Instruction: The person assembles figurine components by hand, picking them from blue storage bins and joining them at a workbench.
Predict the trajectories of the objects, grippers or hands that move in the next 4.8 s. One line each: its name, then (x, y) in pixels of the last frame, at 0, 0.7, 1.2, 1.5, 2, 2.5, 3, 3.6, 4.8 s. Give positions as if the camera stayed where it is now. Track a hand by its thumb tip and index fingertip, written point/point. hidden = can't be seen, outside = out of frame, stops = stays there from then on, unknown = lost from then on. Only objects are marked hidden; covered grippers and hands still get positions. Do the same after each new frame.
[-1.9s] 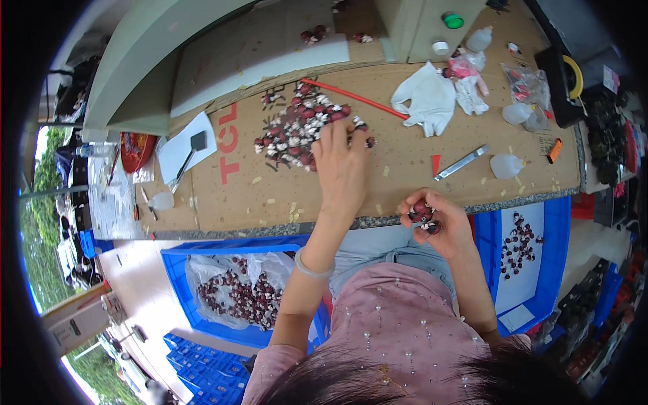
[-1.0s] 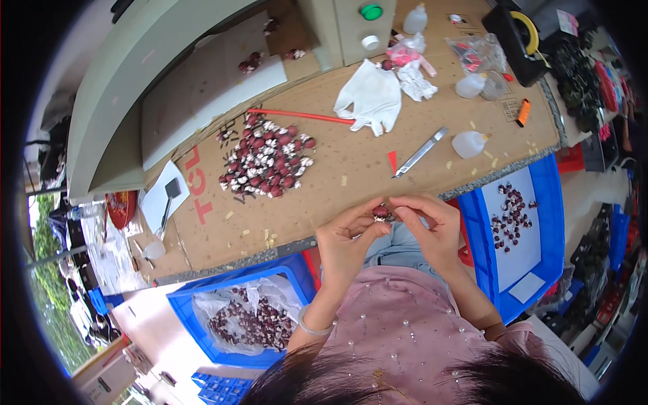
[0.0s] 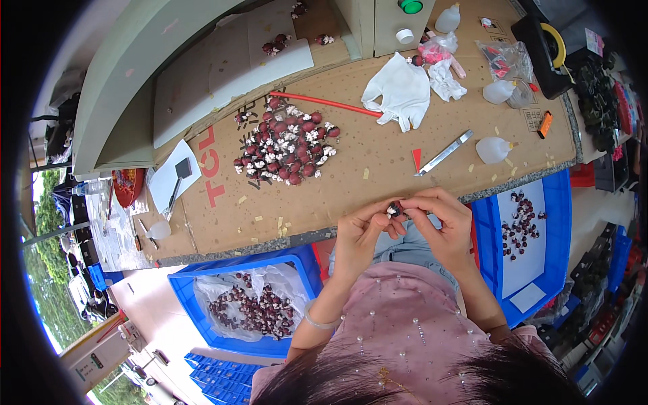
maroon and white figurine: (395, 210) (395, 214) (392, 213) (393, 209) (392, 211) (388, 209) (414, 212) (386, 222) (413, 202)
maroon and white figurine: hidden hidden hidden hidden hidden hidden (310, 170) (349, 199) (386, 191)
left hand: (389, 213)/(399, 196) (401, 226)/(389, 203) (400, 225)/(387, 201) (404, 226)/(388, 197) (402, 221)/(386, 203) (393, 219)/(372, 199) (321, 183)/(303, 171) (355, 210)/(339, 193) (331, 177)/(331, 166)
right hand: (414, 211)/(409, 201) (411, 213)/(404, 204) (407, 212)/(399, 202) (401, 211)/(396, 196) (400, 213)/(401, 179) (394, 217)/(414, 168) (417, 200)/(401, 200) (371, 200)/(354, 188) (381, 205)/(384, 183)

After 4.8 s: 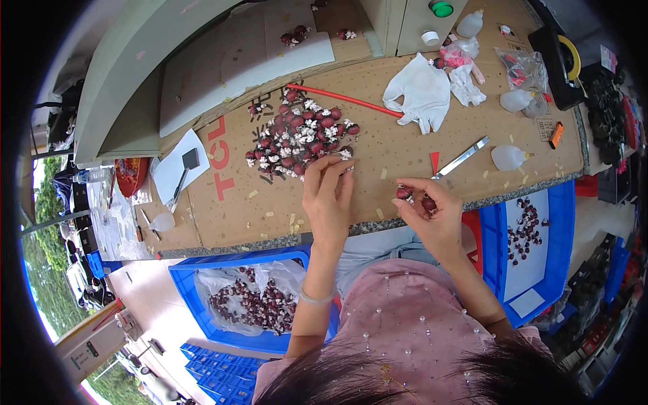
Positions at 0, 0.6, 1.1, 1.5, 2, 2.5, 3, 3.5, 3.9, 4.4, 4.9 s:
maroon and white figurine: (429, 206) (432, 209) (434, 204) hidden hidden hidden hidden hidden (403, 196) (420, 217) (414, 241)
maroon and white figurine: (404, 193) (404, 196) (415, 194) (416, 204) (412, 208) (407, 188) (402, 168) (366, 153) (391, 189) (410, 208) (406, 230)
maroon and white figurine: (346, 168) (364, 197) (375, 201) (373, 210) (383, 221) (397, 223) (387, 165) hidden hidden hidden hidden
maroon and white figurine: (346, 152) (346, 152) (346, 152) (346, 152) (346, 152) (346, 152) (346, 152) (344, 151) (366, 184) (385, 198) (386, 210)
left hand: (348, 175)/(349, 164) (359, 203)/(359, 178) (377, 213)/(372, 183) (388, 216)/(375, 194) (397, 228)/(379, 215) (397, 275)/(366, 227) outside unknown
right hand: (398, 207)/(402, 185) (403, 207)/(407, 184) (406, 204)/(410, 180) (404, 218)/(397, 197) (395, 211)/(391, 203) (399, 209)/(394, 209) (380, 175)/(369, 165) (348, 158)/(355, 140) (368, 191)/(373, 173) (387, 206)/(391, 190) (402, 199)/(382, 219)

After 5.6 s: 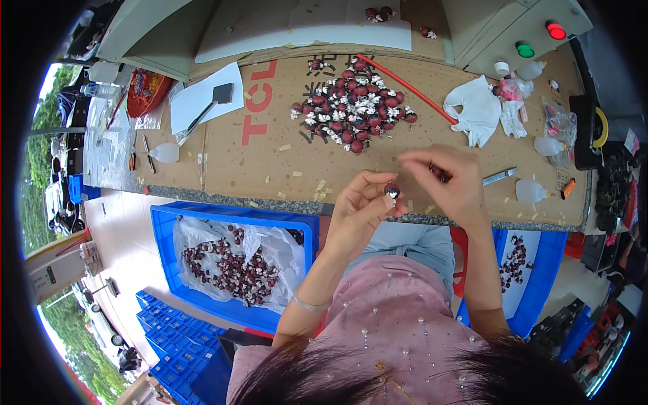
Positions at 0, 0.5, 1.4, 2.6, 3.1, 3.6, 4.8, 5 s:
maroon and white figurine: (392, 191) (395, 191) (396, 197) (389, 194) (395, 215) (380, 200) (373, 203) (368, 198)
maroon and white figurine: (410, 116) (410, 116) (410, 116) (416, 119) (410, 199) (400, 194) (401, 191) (396, 186)
left hand: (390, 201)/(391, 177) (390, 199)/(396, 181) (389, 203)/(396, 183) (379, 188)/(391, 176) (388, 187)/(414, 192) (396, 200)/(407, 183) (402, 201)/(399, 176) (401, 202)/(391, 171)
right hand: (416, 163)/(410, 151) (413, 191)/(407, 183) (411, 193)/(404, 185) (417, 131)/(420, 117) (425, 204)/(410, 184) (424, 198)/(415, 181) (421, 192)/(413, 184) (418, 256)/(409, 252)

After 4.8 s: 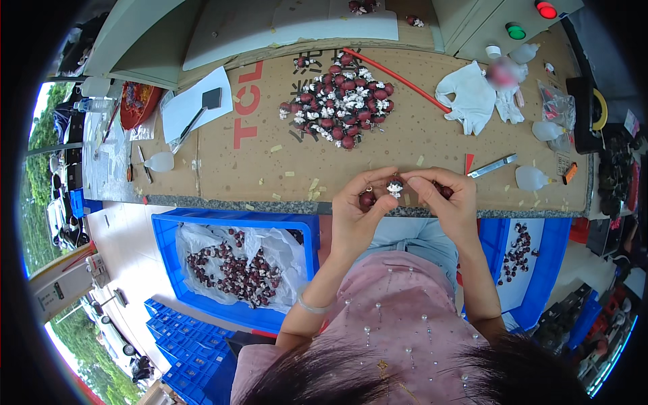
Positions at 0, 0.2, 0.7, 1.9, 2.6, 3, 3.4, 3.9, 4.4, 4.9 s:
maroon and white figurine: (367, 199) (361, 195) (354, 195) (365, 197) (368, 205) (369, 208) (371, 212) (368, 212) (364, 209) (381, 195)
maroon and white figurine: (395, 186) (390, 181) (383, 181) (385, 186) (392, 189) (399, 191) (403, 193) (397, 193) (402, 192) (431, 175)
left hand: (398, 195)/(393, 170) (397, 196)/(385, 165) (395, 198)/(379, 166) (379, 191)/(388, 170) (384, 189)/(387, 181) (389, 193)/(384, 188) (389, 197)/(387, 195) (387, 197)/(386, 196) (382, 194)/(386, 195) (349, 178)/(388, 165)
right hand: (416, 185)/(407, 178) (414, 253)/(403, 250) (439, 350)/(425, 383) (435, 181)/(438, 175) (397, 205)/(401, 179) (402, 205)/(408, 181) (408, 203)/(413, 182) (406, 206)/(408, 184) (407, 203)/(412, 181) (444, 176)/(430, 176)

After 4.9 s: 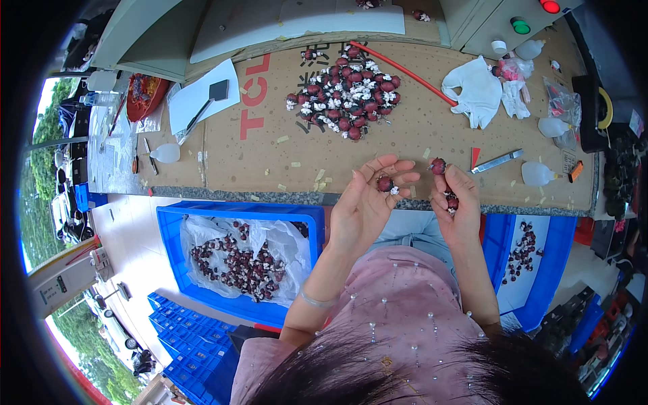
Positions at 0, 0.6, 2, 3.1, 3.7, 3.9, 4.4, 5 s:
maroon and white figurine: (387, 185) (385, 196) (381, 191) (380, 198) stops
maroon and white figurine: (437, 166) (396, 185) (422, 175) (408, 183) stops
left hand: (355, 168)/(395, 156) (373, 169)/(403, 164) (410, 179)/(414, 181) (408, 189)/(403, 199) (406, 189)/(402, 199) stops
right hand: (450, 169)/(436, 169) (385, 198)/(390, 183) (428, 178)/(424, 161) (425, 180)/(411, 172) (420, 182)/(410, 172) (419, 182)/(409, 175) (417, 179)/(407, 174) (419, 178)/(411, 169)

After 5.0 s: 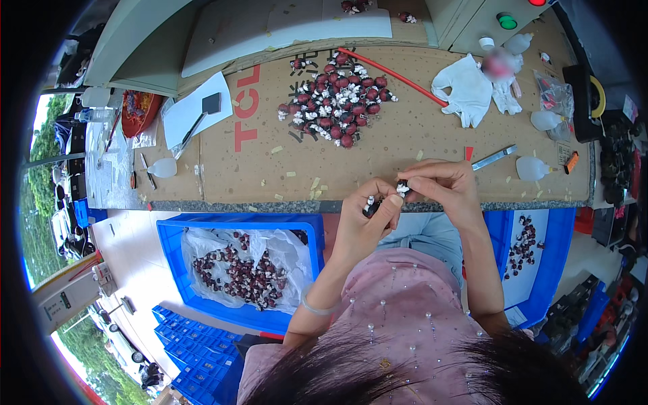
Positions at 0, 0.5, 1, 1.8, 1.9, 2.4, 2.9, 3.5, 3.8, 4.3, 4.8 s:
left hand: (397, 195)/(395, 204) (397, 195)/(398, 204) (389, 190)/(398, 202) (387, 189)/(382, 184) (385, 189)/(381, 182) (399, 196)/(395, 175) (402, 199)/(391, 176) (397, 195)/(401, 178) (394, 192)/(402, 180) (393, 193)/(400, 176) (393, 198)/(398, 170)

